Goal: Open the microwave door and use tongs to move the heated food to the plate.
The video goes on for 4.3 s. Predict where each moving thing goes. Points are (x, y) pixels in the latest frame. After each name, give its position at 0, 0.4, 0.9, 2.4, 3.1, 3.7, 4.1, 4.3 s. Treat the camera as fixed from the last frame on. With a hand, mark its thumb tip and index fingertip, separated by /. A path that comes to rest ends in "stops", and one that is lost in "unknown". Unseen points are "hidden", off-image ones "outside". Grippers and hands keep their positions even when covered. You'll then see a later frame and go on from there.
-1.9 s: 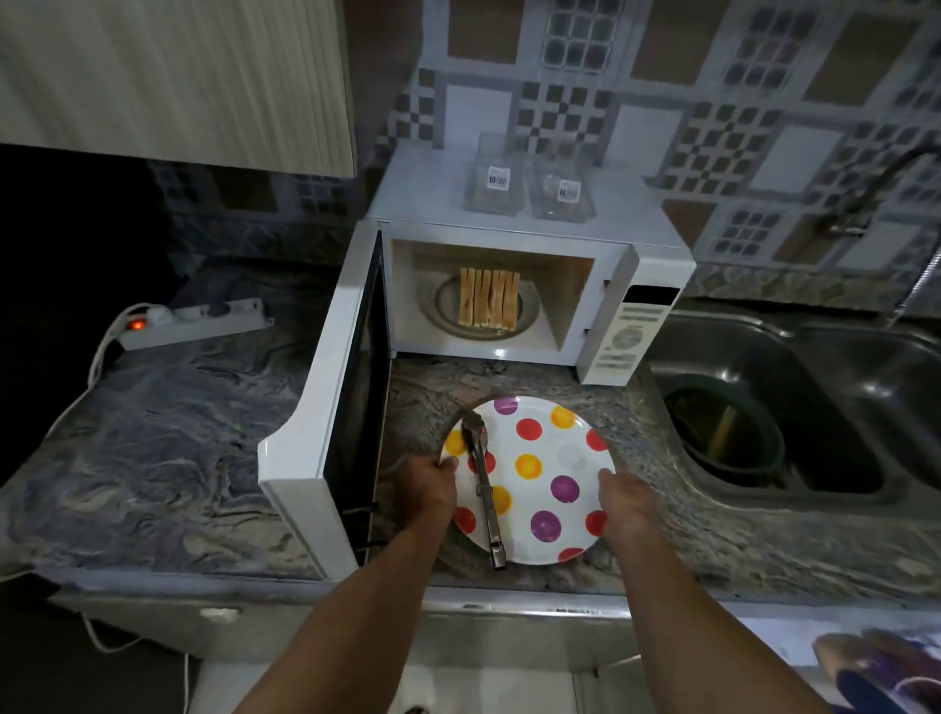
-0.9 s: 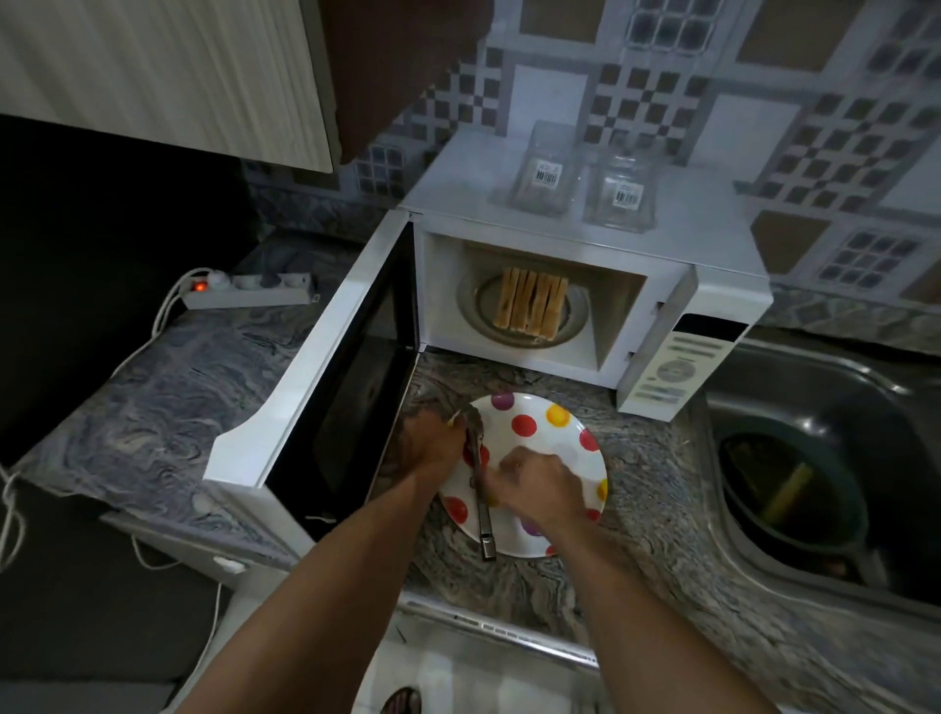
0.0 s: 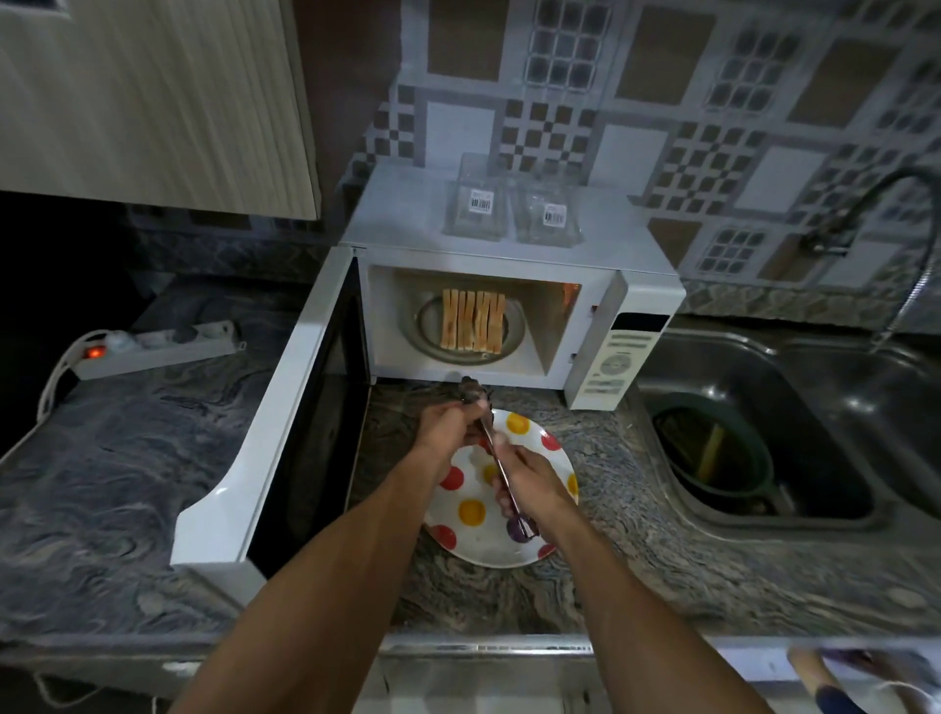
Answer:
metal tongs: (497, 458) (512, 419) (519, 366) (520, 353) (553, 497) (550, 483) (539, 413) (526, 373)
sandwich piece: (496, 322) (496, 322) (496, 322) (514, 314) (533, 452) (527, 466) stops
left hand: (486, 409)/(487, 411) (437, 421)/(423, 416) (422, 445)/(401, 435) (407, 449)/(405, 427) stops
right hand: (498, 432)/(487, 469) (513, 416)/(508, 442) (520, 369)/(512, 385) (519, 359)/(530, 369) (554, 519)/(567, 495) (550, 504)/(565, 488) (540, 437)/(558, 421) (521, 379)/(538, 388)

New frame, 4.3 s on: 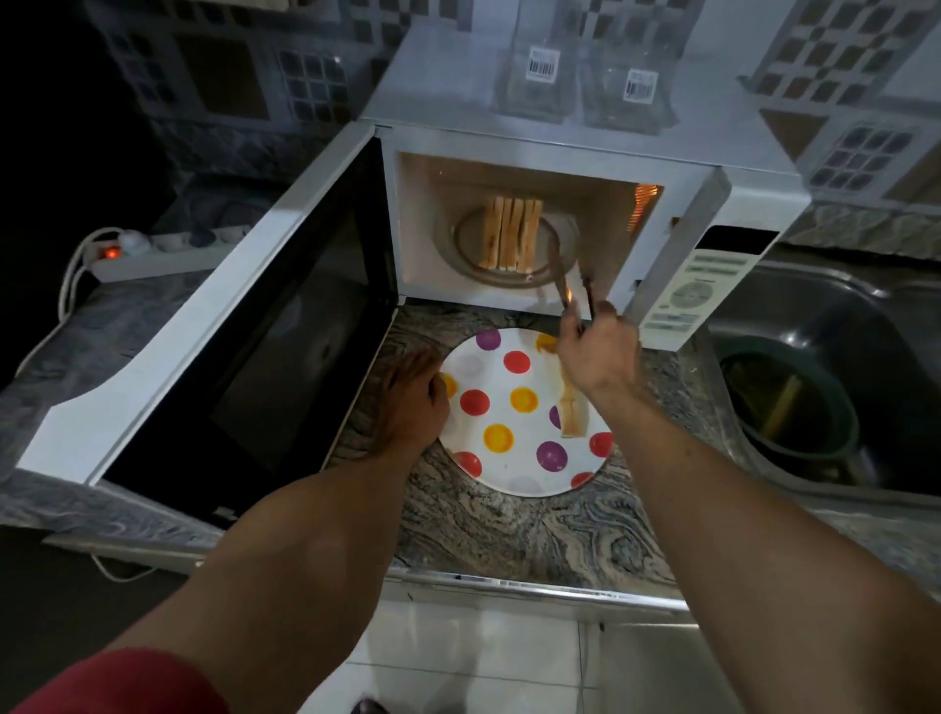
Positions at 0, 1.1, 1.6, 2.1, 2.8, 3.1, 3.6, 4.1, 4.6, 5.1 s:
metal tongs: (579, 299) (538, 264) (564, 281) (549, 400) (564, 427) (564, 415) (552, 292) (525, 258) (526, 276) (526, 260)
sandwich piece: (529, 236) (529, 229) (554, 235) (538, 359) (553, 393) stops
right hand: (573, 306)/(591, 318) (534, 274)/(545, 288) (560, 290)/(569, 305) (550, 426)/(566, 408) (563, 456)/(583, 439) (562, 446)/(589, 421) (544, 308)/(570, 316) (519, 268)/(530, 288) (517, 285)/(538, 297) (521, 273)/(528, 285)

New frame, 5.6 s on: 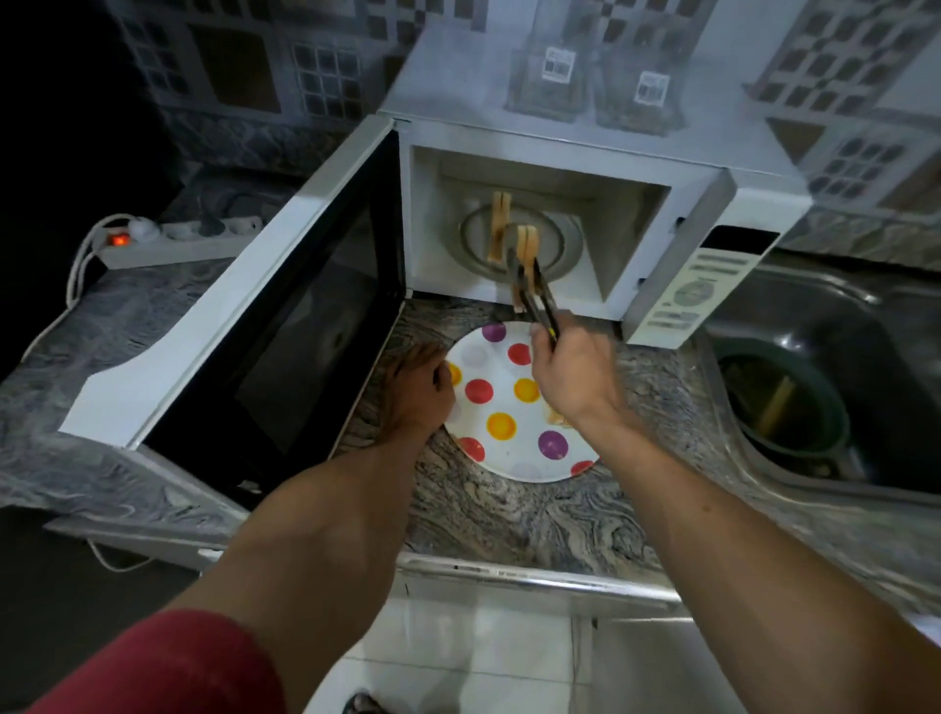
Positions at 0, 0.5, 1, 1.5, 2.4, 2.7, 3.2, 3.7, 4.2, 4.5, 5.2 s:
metal tongs: (538, 305) (550, 420) (552, 401) (532, 307) (507, 255) (499, 310) (521, 407) (517, 391) (502, 406) (504, 404) (531, 375)
sandwich piece: (525, 264) (539, 383) stops
sandwich piece: (498, 227) (498, 227) (498, 227) (498, 227) (502, 223) (493, 273) (517, 380) (518, 380) (526, 377) stops
left hand: (440, 371)/(439, 358) (439, 371)/(440, 359) (440, 371)/(442, 361) (441, 369)/(441, 355) (441, 365)/(440, 355) (440, 365)/(440, 354) (441, 370)/(440, 359) (440, 369)/(440, 355) (439, 369)/(442, 356) (439, 367)/(441, 352) (480, 305)/(496, 328)
right hand: (541, 320)/(553, 325) (552, 442)/(566, 431) (550, 430)/(574, 408) (526, 323)/(552, 322) (505, 261)/(518, 274) (500, 320)/(513, 326) (521, 428)/(547, 409) (517, 424)/(551, 397) (503, 430)/(526, 403) (503, 426)/(522, 406) (532, 396)/(530, 382)

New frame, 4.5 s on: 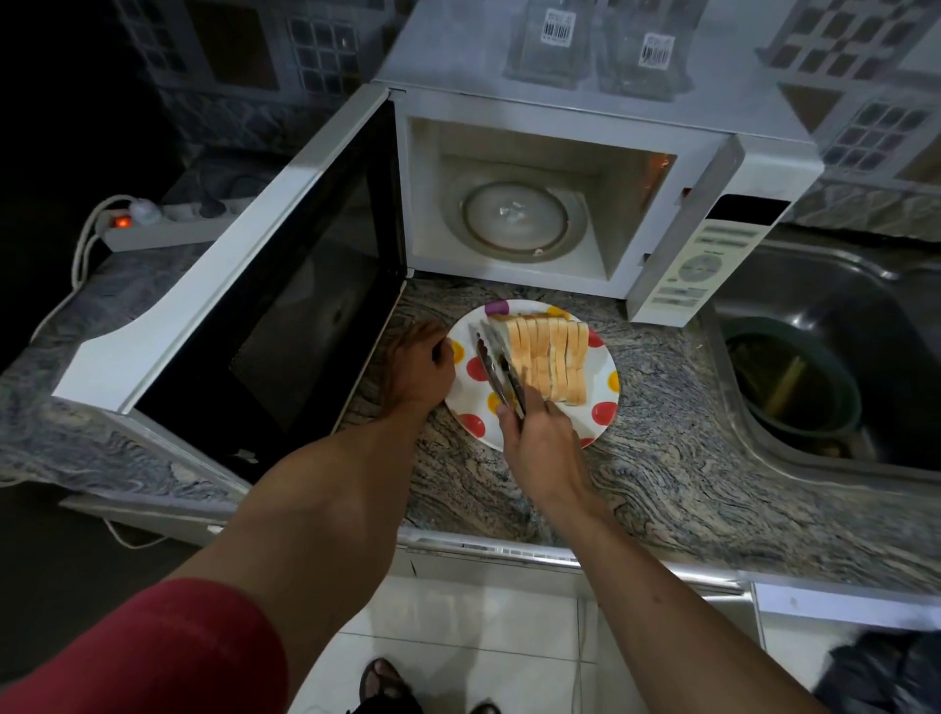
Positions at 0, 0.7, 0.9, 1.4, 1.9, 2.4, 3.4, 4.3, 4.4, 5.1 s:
white polka-dot plate: (531, 378) (531, 378) (531, 378) (531, 378) (531, 378) (531, 378) (529, 383) (520, 439) (522, 463) outside
metal tongs: (504, 381) (532, 350) (520, 348) (539, 421) (492, 388) (498, 371) (480, 392) (462, 461) (459, 489) outside
sandwich piece: (576, 362) (576, 362) (576, 362) (576, 362) (576, 362) (576, 362) (585, 357) (573, 417) (576, 442) outside
sandwich piece: (557, 359) (557, 359) (557, 359) (557, 359) (557, 359) (557, 359) (564, 356) (551, 416) (553, 440) outside
sandwich piece: (540, 358) (540, 358) (540, 358) (540, 358) (540, 358) (540, 358) (553, 352) (535, 421) (536, 449) outside
sandwich piece: (520, 356) (520, 356) (520, 356) (520, 356) (520, 356) (520, 356) (541, 348) (517, 430) (515, 460) outside
left hand: (440, 346)/(442, 331) (479, 281)/(496, 304) (505, 282)/(511, 304) (515, 329)/(519, 337) (476, 306)/(480, 322) (491, 322)/(491, 330) (460, 347)/(409, 334) (427, 412)/(403, 408) (422, 427)/(401, 426) outside
right hand: (503, 402)/(523, 384) (531, 371)/(529, 357) (520, 371)/(521, 357) (503, 357)/(542, 347) (495, 419)/(509, 404) (488, 380)/(510, 375) (605, 339)/(617, 357) (610, 405)/(614, 410) (611, 429)/(620, 433) (436, 649)/(446, 651)

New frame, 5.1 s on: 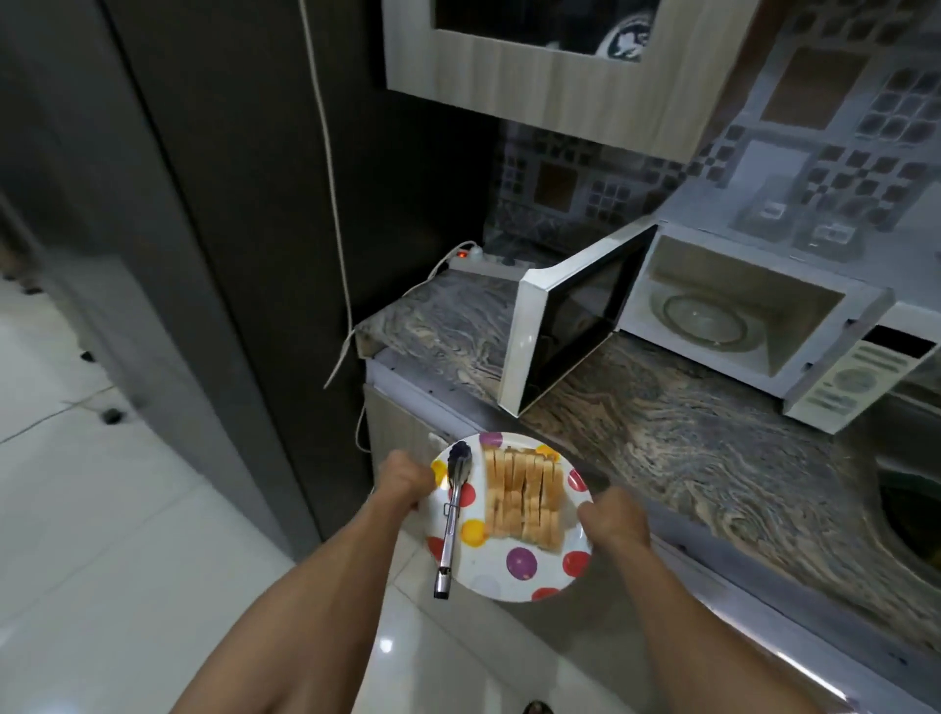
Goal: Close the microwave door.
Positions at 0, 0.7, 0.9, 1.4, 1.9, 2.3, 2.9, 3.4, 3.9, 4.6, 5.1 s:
white polka-dot plate: (507, 517) (387, 379) (401, 358) (434, 332) (451, 320) stops
metal tongs: (451, 518) (341, 393) (358, 370) (398, 330) (419, 312) (426, 307) stops
sandwich piece: (551, 505) (419, 359) (432, 339) (465, 326) (481, 323) (480, 314) stops
sandwich piece: (532, 499) (404, 360) (417, 340) (453, 324) (470, 318) (469, 310) stops
sandwich piece: (513, 495) (388, 361) (401, 340) (440, 321) (459, 313) stops
sandwich piece: (494, 492) (372, 364) (386, 343) (427, 318) (448, 308) stops
white microwave door: (582, 314) (582, 314) (582, 314) (582, 314) (582, 314) (582, 314) (579, 319) (656, 335) (689, 325) (704, 318) (702, 314)
left hand: (429, 480)/(420, 481) (320, 376)/(308, 381) (337, 355)/(328, 359) (387, 314)/(378, 318) (415, 303)/(404, 301) (472, 260)/(479, 239) (576, 270)/(628, 256) (688, 290)/(737, 271) (729, 284)/(799, 261) (758, 281)/(802, 239) (762, 271)/(798, 241)
right hand: (584, 510)/(588, 519) (451, 359)/(454, 363) (455, 339)/(460, 341) (483, 328)/(497, 332) (502, 325)/(505, 331) (496, 277)/(516, 267) (548, 290)/(602, 281) (725, 340)/(788, 329) (813, 343)/(875, 306) (849, 309)/(887, 277) (845, 304)/(879, 269)

